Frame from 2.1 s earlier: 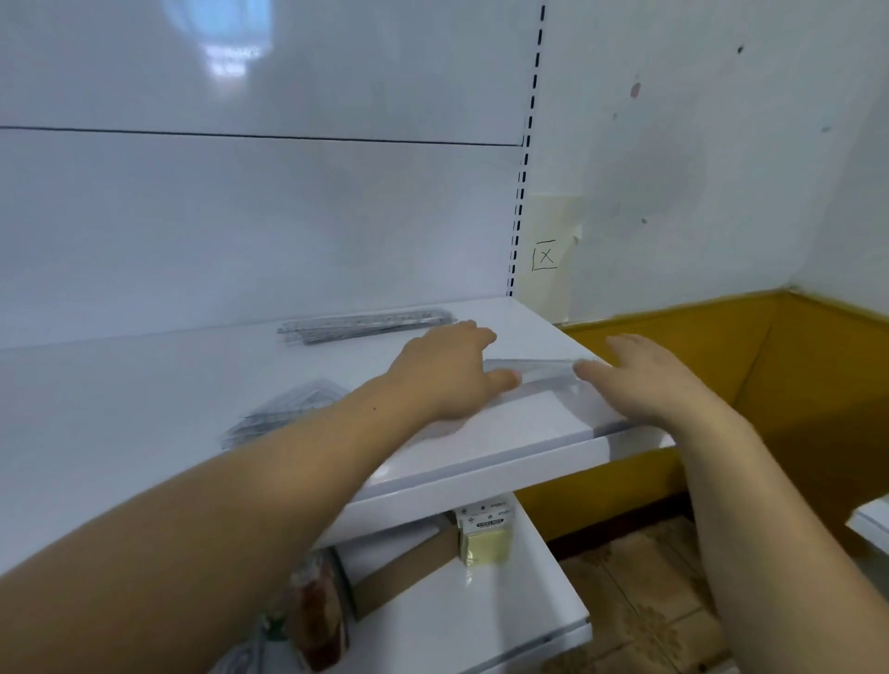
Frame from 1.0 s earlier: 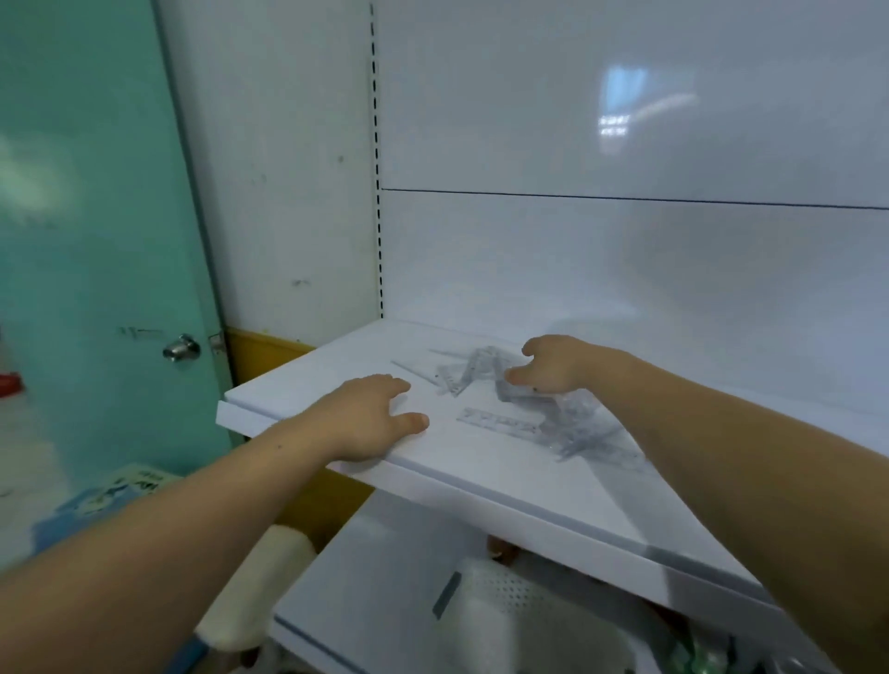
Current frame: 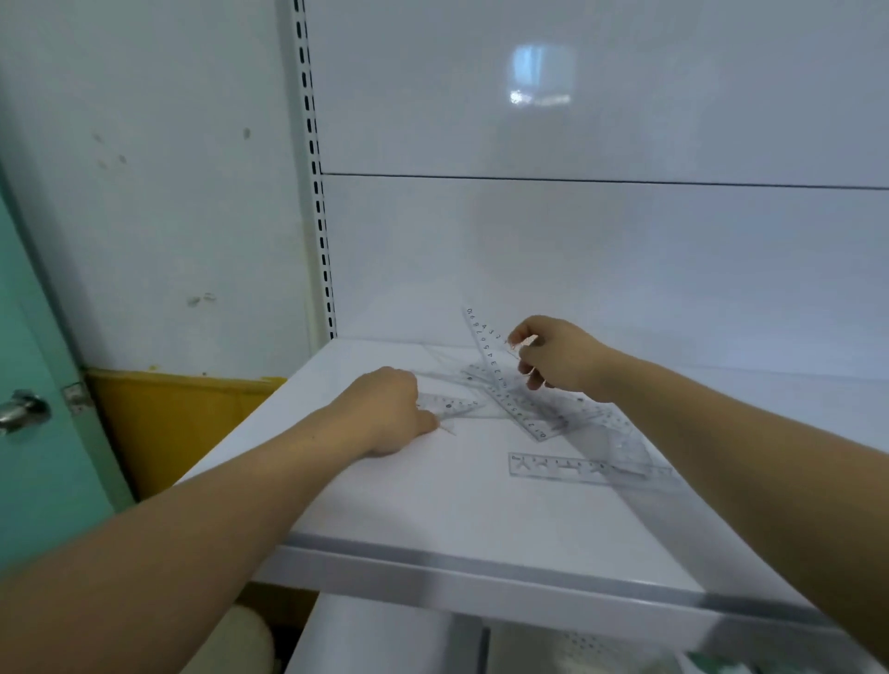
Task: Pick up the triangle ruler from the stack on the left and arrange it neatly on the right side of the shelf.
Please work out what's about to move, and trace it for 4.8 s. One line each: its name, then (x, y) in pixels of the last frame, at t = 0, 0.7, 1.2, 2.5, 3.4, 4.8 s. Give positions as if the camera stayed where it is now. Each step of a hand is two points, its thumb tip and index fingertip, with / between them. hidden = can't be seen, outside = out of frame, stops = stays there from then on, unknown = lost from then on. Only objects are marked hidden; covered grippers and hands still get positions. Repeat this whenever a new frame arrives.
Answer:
clear long triangle ruler: (521, 389) (510, 326) (591, 383) outside outside hidden
clear isosceles triangle ruler: (433, 403) (418, 385) (474, 381) outside outside hidden
left hand: (440, 412)/(407, 403) (418, 386)/(408, 337) (481, 413)/(475, 340) outside outside (466, 474)/(413, 426)
right hand: (529, 349)/(509, 343) (515, 320)/(522, 332) (591, 401)/(600, 333) outside outside (564, 422)/(570, 391)

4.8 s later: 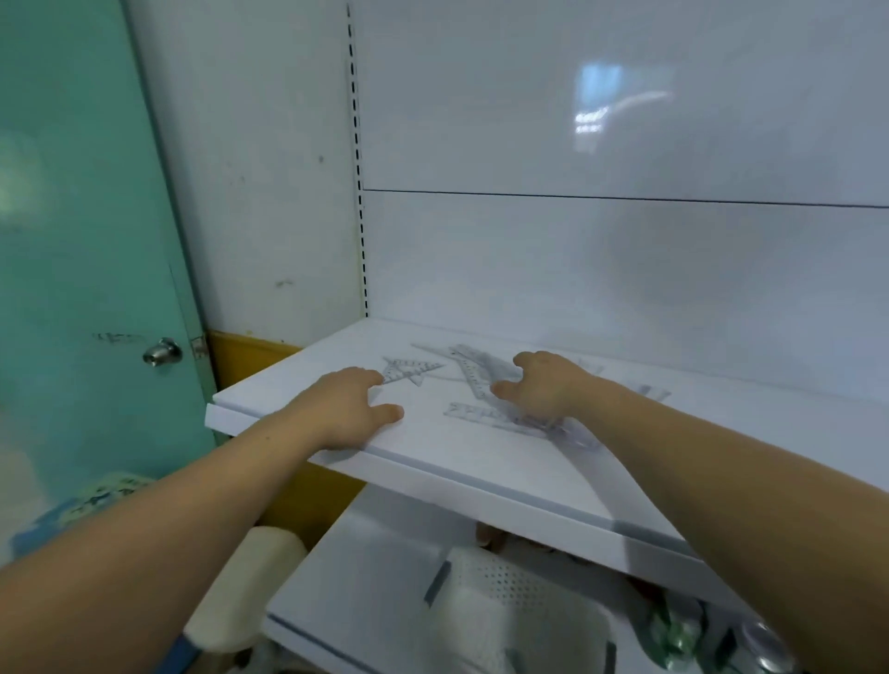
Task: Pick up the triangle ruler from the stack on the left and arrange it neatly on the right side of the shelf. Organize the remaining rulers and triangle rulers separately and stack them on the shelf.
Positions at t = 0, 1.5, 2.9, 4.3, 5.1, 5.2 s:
clear isosceles triangle ruler: (410, 370) (410, 334) (504, 347) outside outside outside
clear long triangle ruler: hidden (440, 326) (598, 350) outside hidden hidden
left hand: (403, 403)/(382, 371) (385, 337)/(391, 318) (487, 361)/(492, 323) outside outside (875, 517)/(784, 445)
right hand: (492, 381)/(517, 365) (482, 326)/(494, 320) (623, 378)/(648, 347) outside outside outside

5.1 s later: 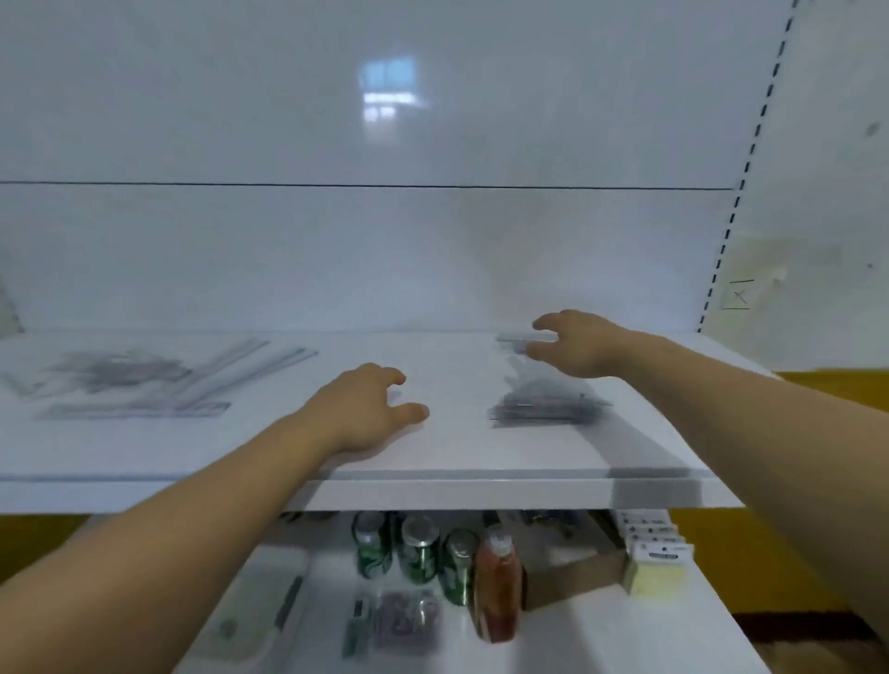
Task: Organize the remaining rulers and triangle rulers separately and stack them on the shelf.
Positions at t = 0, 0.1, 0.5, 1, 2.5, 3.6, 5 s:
clear straight stencil ruler: (132, 410) (132, 410) (132, 410) (127, 412) (54, 425) (161, 328) (503, 270)
clear straight ruler: hidden hidden hidden (158, 388) (122, 386) (281, 317) (539, 340)
left hand: (430, 403)/(406, 368) (346, 411)/(325, 374) (40, 439)/(39, 408) (60, 414)/(62, 412) outside (70, 343)/(93, 308) (479, 274)/(478, 251)
right hand: (523, 345)/(533, 322) (441, 344)/(456, 320) (169, 402)/(198, 369) (157, 391)/(174, 368) (125, 399)/(169, 377) (296, 340)/(325, 311) (570, 334)/(568, 313)

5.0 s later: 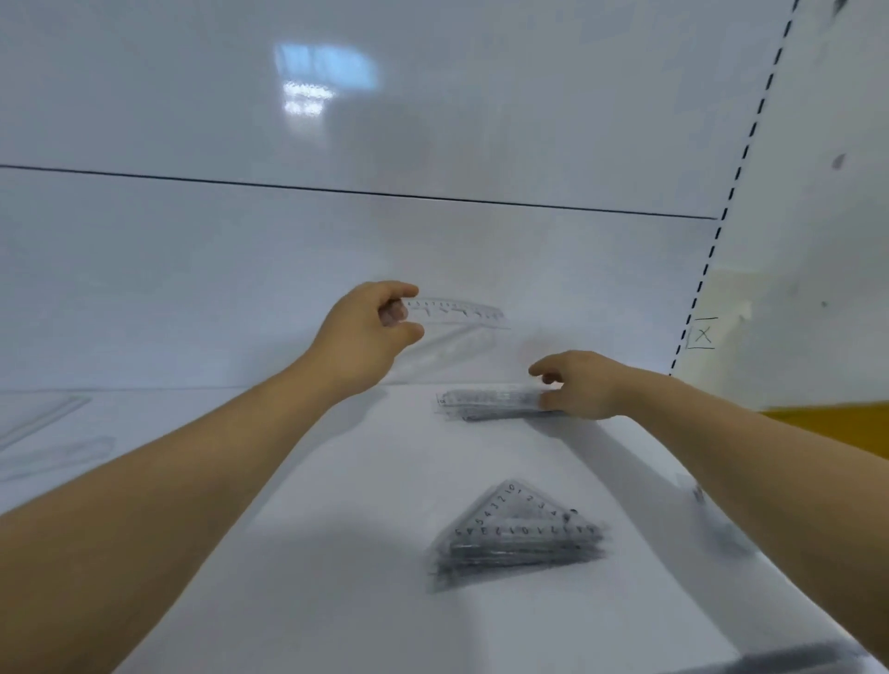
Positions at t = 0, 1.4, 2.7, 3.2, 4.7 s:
clear straight stencil ruler: (451, 311) (523, 424) (522, 442) (522, 445) (536, 454)
clear straight ruler: (497, 400) (554, 440) (562, 446) (559, 447) (529, 397)
left hand: (418, 321)/(417, 287) (496, 421)/(491, 387) (494, 442)/(478, 426) (489, 452)/(475, 439) (489, 400)/(484, 369)
right hand: (537, 395)/(532, 363) (563, 405)/(561, 390) (569, 450)/(573, 427) (569, 450)/(564, 429) (556, 381)/(544, 378)

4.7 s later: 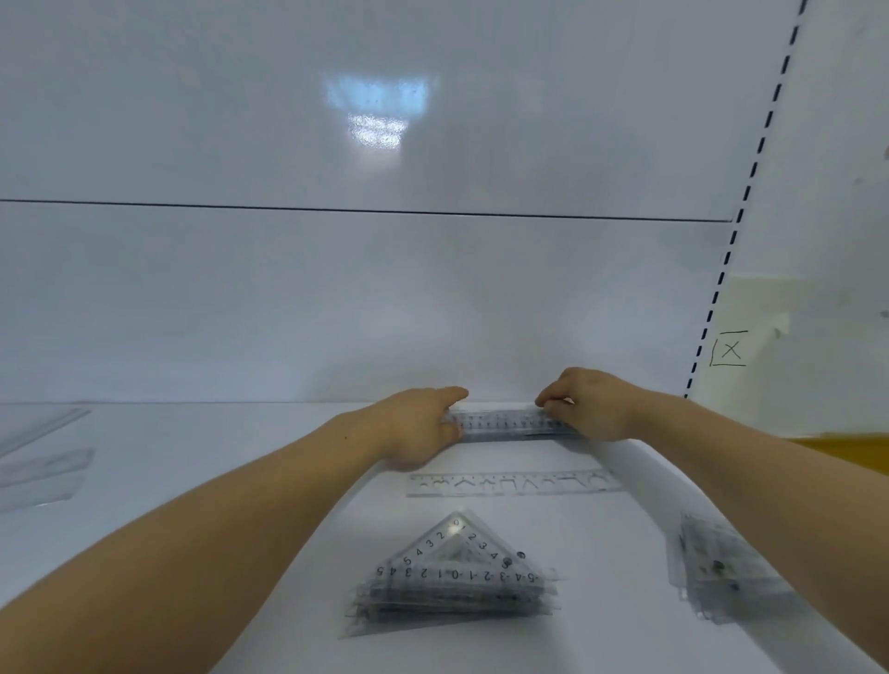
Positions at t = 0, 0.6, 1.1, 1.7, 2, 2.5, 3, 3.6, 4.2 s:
clear straight stencil ruler: (514, 482) (514, 482) (507, 484) (512, 406) (521, 421) (492, 439) stops
left hand: (463, 421)/(464, 388) (444, 428)/(430, 405) (440, 484)/(435, 468) (451, 417)/(450, 381) (458, 421)/(453, 389) (270, 445)/(263, 400) outside outside outside
right hand: (541, 402)/(533, 398) (556, 420)/(564, 407) (586, 499)/(590, 475) (588, 395)/(573, 396) (566, 389)/(564, 382) (362, 375)/(373, 347) outside outside outside

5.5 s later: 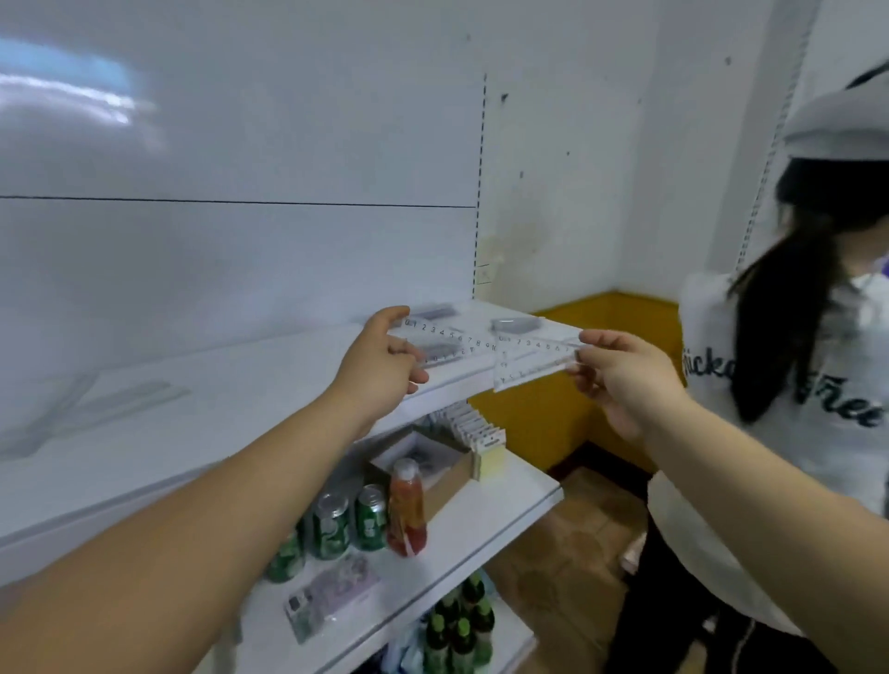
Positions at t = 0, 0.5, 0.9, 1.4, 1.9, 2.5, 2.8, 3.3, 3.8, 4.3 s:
clear long triangle ruler: (442, 338) (486, 312) (473, 287) (484, 290) (515, 300) (515, 319) (515, 317) hidden hidden hidden
clear long triangle ruler: (528, 360) (537, 328) (525, 300) (508, 324) (515, 322) hidden hidden hidden hidden hidden
left hand: (403, 355)/(408, 305) (463, 324)/(456, 282) (460, 298)/(457, 280) (471, 302)/(465, 285) (508, 307)/(501, 290) (508, 325)/(500, 317) (513, 319)/(492, 305) (361, 352)/(328, 336) outside outside
right hand: (576, 353)/(578, 339) (570, 327)/(574, 308) (547, 304)/(549, 290) (530, 315)/(526, 311) (521, 308)/(510, 294) (527, 330)/(515, 323) (521, 316)/(503, 302) (379, 315)/(370, 300) (52, 434)/(53, 401) outside

